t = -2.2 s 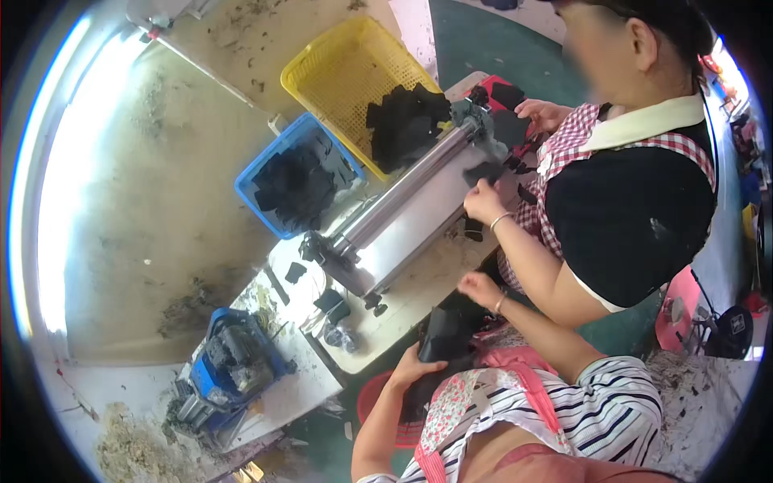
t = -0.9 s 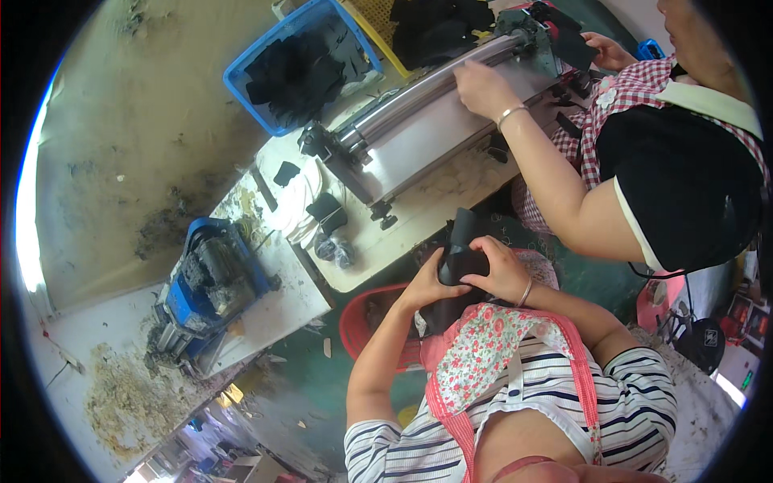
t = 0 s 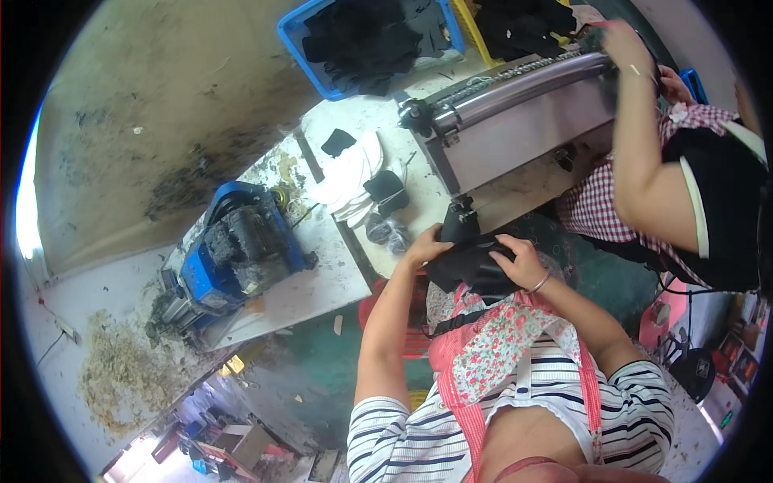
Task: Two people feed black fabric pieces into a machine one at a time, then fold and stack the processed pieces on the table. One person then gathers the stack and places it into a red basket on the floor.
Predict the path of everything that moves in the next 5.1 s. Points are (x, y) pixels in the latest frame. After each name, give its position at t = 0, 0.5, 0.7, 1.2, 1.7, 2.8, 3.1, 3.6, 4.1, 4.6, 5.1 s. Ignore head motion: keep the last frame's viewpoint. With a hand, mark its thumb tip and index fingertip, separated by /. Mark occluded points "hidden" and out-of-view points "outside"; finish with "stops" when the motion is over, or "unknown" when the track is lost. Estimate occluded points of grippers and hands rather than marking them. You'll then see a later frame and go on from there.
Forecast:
stack of black fabric pieces: (473, 266) (495, 238) (509, 229) (517, 208) (527, 208) (502, 230) (492, 242) (496, 240) (499, 217) (488, 225) (478, 233)
loose pile of black fabric pieces: hidden (419, 196) (430, 210) (422, 203) (424, 209) stops
left hand: (452, 246)/(447, 227) (431, 200)/(416, 192) (438, 222)/(421, 213) (435, 216)/(403, 209) (426, 236)/(407, 232) (501, 224)/(506, 209) (478, 235)/(478, 220) (483, 253)/(475, 237) (504, 236)/(489, 222) (499, 242)/(482, 228) (485, 249)/(467, 240)
right hand: (491, 258)/(494, 242) (512, 231)/(517, 215) (522, 222)/(525, 206) (527, 203)/(527, 195) (534, 206)/(538, 194) (515, 223)/(517, 201) (506, 235)/(508, 227) (481, 165)/(482, 157) (468, 54)/(464, 50) (435, 216)/(453, 206) (465, 223)/(464, 226)

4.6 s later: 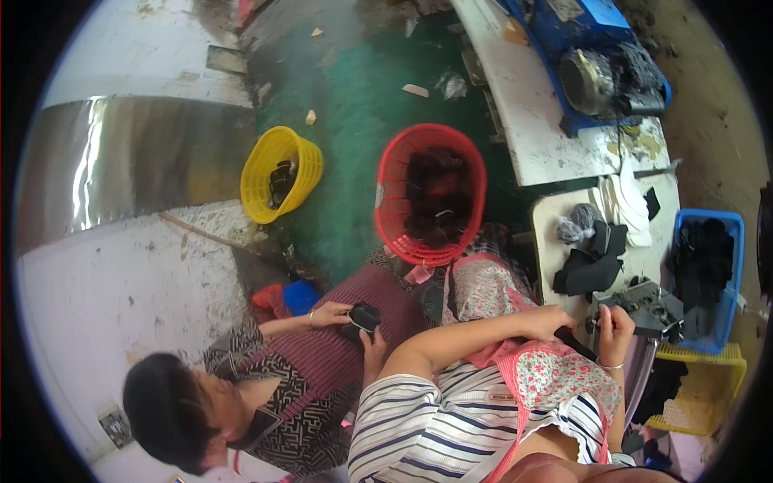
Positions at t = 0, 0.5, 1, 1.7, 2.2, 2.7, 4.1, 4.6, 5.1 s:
stack of black fabric pieces: (575, 342) (569, 329) (548, 323) (549, 308) (565, 310) (574, 328) (592, 365) (590, 368) (591, 372)
tied bundle of black fabric: (362, 319) (362, 319) (362, 319) (362, 319) (472, 278) (571, 269) hidden hidden hidden
left hand: (559, 348)/(572, 334) (556, 334)/(567, 319) (534, 301)/(529, 282) (487, 302)/(477, 289) (449, 268)/(425, 228) (502, 251)/(506, 223) (638, 355)/(638, 342) (653, 346)/(649, 352) (662, 341)/(663, 349)
right hand: (608, 310)/(607, 325) (579, 319)/(573, 314) (570, 323)/(572, 318) (565, 312)/(569, 300) (572, 315)/(576, 304) (583, 331)/(587, 321) (596, 379)/(589, 379) (593, 380)/(588, 379) (595, 384)/(593, 385)

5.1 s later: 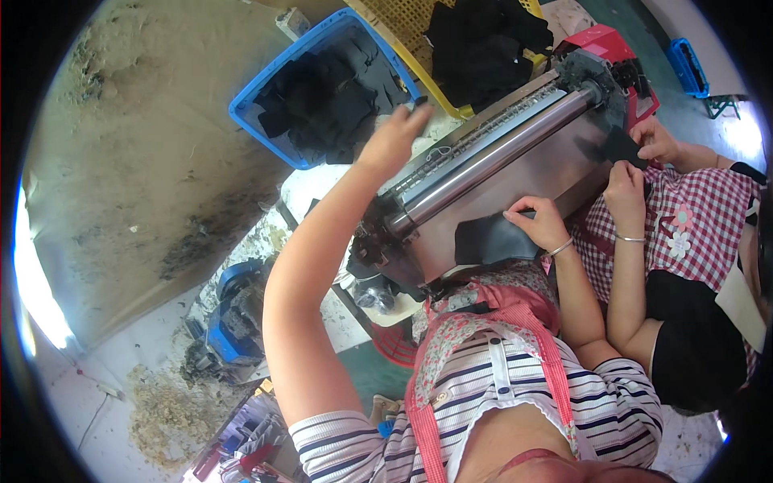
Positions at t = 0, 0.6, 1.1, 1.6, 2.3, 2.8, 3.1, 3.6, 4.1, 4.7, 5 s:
stack of black fabric pieces: (493, 239) (490, 241) (493, 211) (484, 251) (466, 241) (484, 238) (484, 243) (487, 241) (486, 236) (483, 231) (488, 239)
left hand: (413, 141)/(422, 123) (466, 196)/(456, 159) (488, 227)/(485, 222) (468, 273)/(469, 265) (423, 238)/(430, 250) (384, 151)/(386, 148) (415, 162)/(416, 161) (412, 138)/(411, 125) (458, 248)/(450, 227) (440, 172)/(434, 171) (417, 149)/(411, 135)
right hand: (507, 218)/(512, 213) (519, 223)/(519, 215) (544, 185)/(539, 180) (517, 212)/(503, 209) (492, 223)/(489, 218) (499, 220)/(504, 215) (498, 228)/(505, 222) (500, 226)/(505, 218) (488, 238)/(495, 225) (494, 209)/(502, 207) (501, 225)/(507, 215)

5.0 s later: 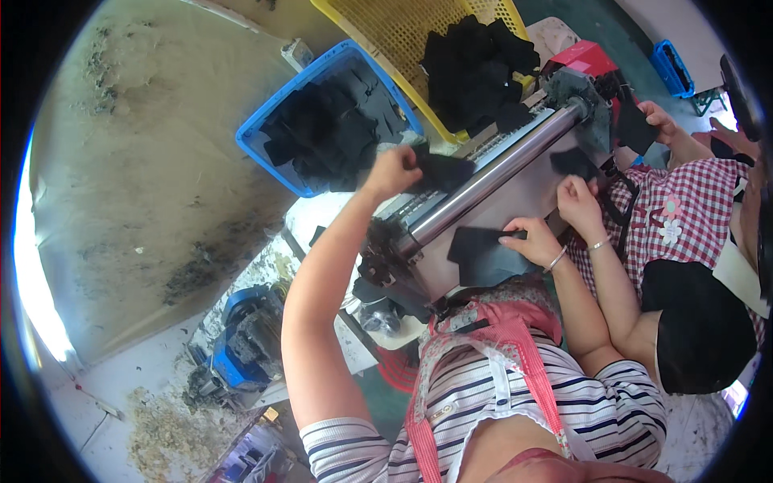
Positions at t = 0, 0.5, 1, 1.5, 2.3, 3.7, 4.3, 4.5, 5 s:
stack of black fabric pieces: (489, 256) (493, 263) (489, 238) (479, 269) (510, 255) hidden hidden hidden hidden
black fabric piece: hidden (454, 184) (435, 173) hidden hidden hidden hidden hidden hidden
black fabric piece: hidden hidden hidden (428, 237) (435, 167) hidden hidden hidden hidden
curved black fabric piece: hidden hidden hidden hidden hidden (364, 203) (357, 219) (344, 235) (343, 281)
left hand: (418, 174)/(412, 161) (438, 188)/(432, 181) (439, 200)/(441, 180) (398, 229)/(384, 223) (411, 170)/(412, 156) (355, 226)/(356, 221) (354, 248)/(351, 238) (345, 259)/(340, 250) (371, 308)/(355, 298)
right hand: (501, 242)/(506, 232) (497, 243)/(503, 232) (485, 230)/(492, 228) (486, 253)/(486, 254) (507, 237)/(508, 234) (516, 238)/(517, 235) (480, 275)/(478, 269) (463, 300)/(459, 294) (449, 323)/(445, 317)

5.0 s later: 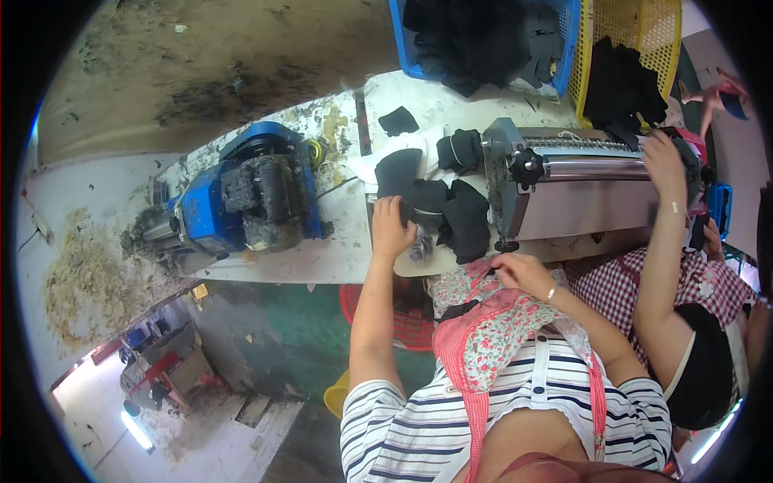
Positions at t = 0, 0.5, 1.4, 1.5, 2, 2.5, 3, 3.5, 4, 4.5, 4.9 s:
curved black fabric piece: (396, 175) (392, 213) stops
handful of black fabric pieces: hidden hidden hidden hidden hidden hidden hidden hidden (490, 235) (492, 254) (490, 248)
left hand: (409, 219)/(402, 198) (467, 249)/(452, 236) (478, 257)/(472, 256) (490, 261)/(483, 248) (483, 256)/(471, 239) (481, 254)/(477, 242) (483, 247)/(477, 253) (479, 248)/(476, 253) (496, 268)/(492, 263) (464, 247)/(456, 241) (479, 255)/(466, 258)
right hand: (500, 273)/(499, 265) (471, 256)/(475, 230) (475, 262)/(490, 237) (477, 258)/(492, 239) (483, 245)/(491, 239) (487, 239)/(494, 243) (482, 242)/(492, 245) (478, 243)/(494, 248) (495, 255)/(498, 253) (497, 249)/(503, 252) (479, 247)/(498, 239)

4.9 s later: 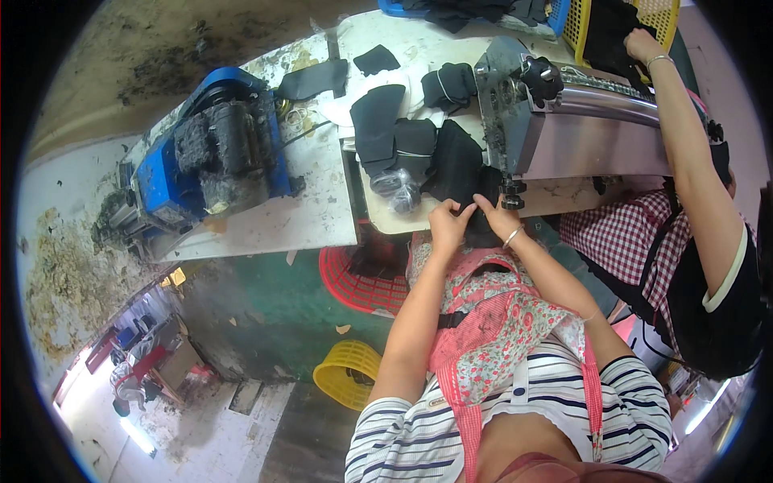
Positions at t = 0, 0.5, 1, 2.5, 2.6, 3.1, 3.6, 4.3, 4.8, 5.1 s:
handful of black fabric pieces: (486, 199) (490, 214) (491, 220) (483, 208) (485, 206) (486, 205) (487, 204) (488, 219) (557, 230) (555, 241)
left hand: (473, 206)/(459, 211) (477, 204)/(466, 216) (465, 204)/(457, 215) (466, 197)/(458, 197) (469, 197)/(464, 200) (466, 199)/(458, 187) (477, 204)/(477, 204) (482, 201)/(480, 202) (452, 188)/(444, 187) (460, 177)/(450, 169)
right hand: (474, 197)/(493, 190) (486, 198)/(491, 194) (488, 201)/(492, 198) (474, 200)/(490, 196) (472, 203)/(491, 195) (483, 202)/(493, 202) (485, 204)/(493, 204) (486, 203)/(493, 204) (565, 232)/(560, 221) (570, 261)/(565, 241)

